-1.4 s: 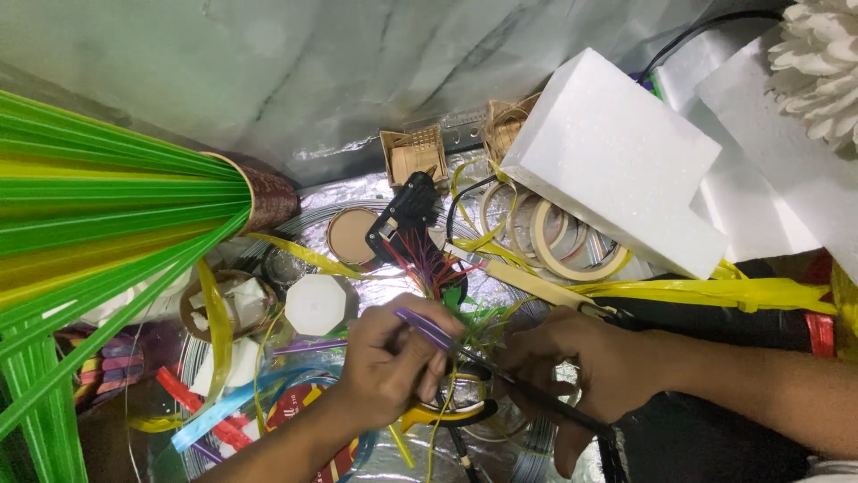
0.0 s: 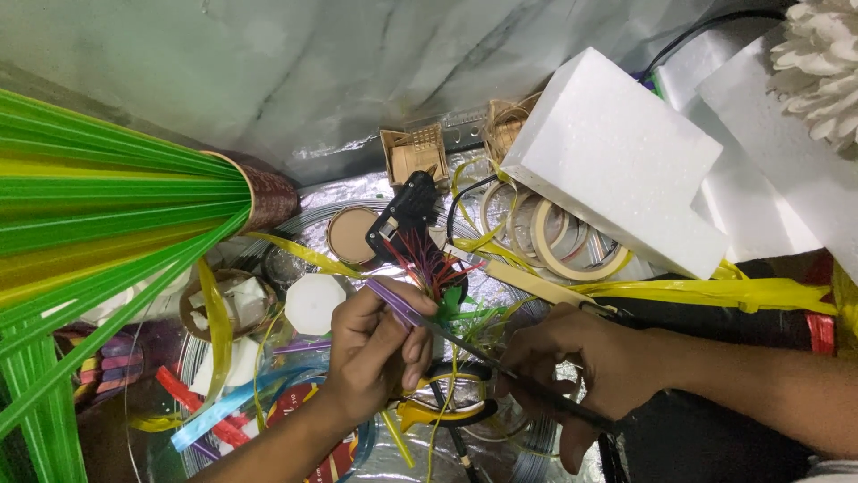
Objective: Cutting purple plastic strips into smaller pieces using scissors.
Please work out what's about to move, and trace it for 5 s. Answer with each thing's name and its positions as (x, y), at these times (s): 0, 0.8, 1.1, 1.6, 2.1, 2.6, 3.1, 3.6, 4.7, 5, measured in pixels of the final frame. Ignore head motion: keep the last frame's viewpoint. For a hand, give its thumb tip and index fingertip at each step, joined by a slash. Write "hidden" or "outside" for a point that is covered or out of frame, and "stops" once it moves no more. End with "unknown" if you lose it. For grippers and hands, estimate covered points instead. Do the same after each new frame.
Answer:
purple plastic strip: (394, 302) (397, 305) (409, 317) (412, 320) (413, 320) (414, 323) (422, 328) (429, 332) (434, 338) (428, 332)
black scissors: (516, 377) (516, 379) (521, 382) (522, 382) (521, 384) (523, 384) stops
left hand: (405, 313)/(430, 312) (408, 316)/(430, 317) (424, 321)/(443, 326) (428, 321)/(444, 328) (431, 322)/(446, 329) (431, 321)/(446, 328) (434, 327)/(456, 331) (436, 329)/(460, 332) (441, 332)/(468, 338) (436, 329)/(460, 333)

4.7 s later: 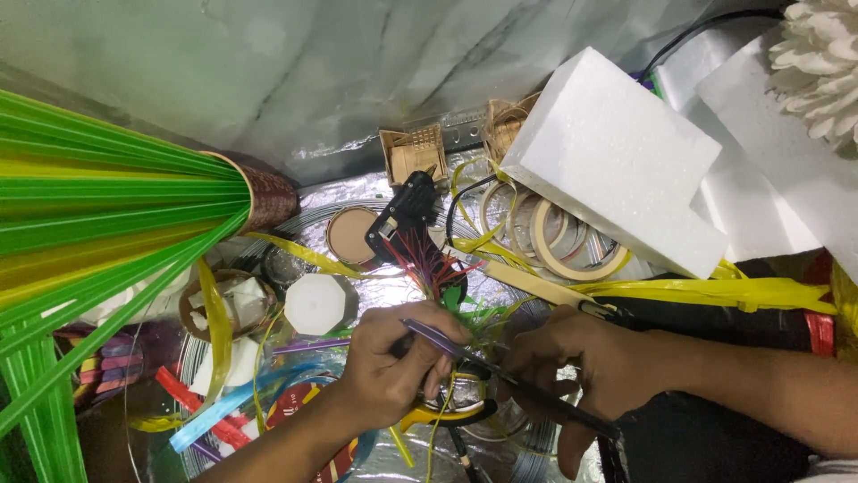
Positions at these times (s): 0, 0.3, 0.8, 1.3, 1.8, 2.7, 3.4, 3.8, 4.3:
purple plastic strip: (433, 338) (427, 332) (405, 319) (390, 307) (395, 314) (409, 318) (410, 319) (420, 320) (419, 321)
left hand: (440, 332)/(467, 338) (435, 328)/(459, 333) (419, 322)/(439, 326) (406, 318)/(426, 320) (418, 321)/(432, 326) (424, 322)/(445, 318) (427, 324)/(440, 323) (433, 325)/(449, 324) (433, 325)/(449, 326)

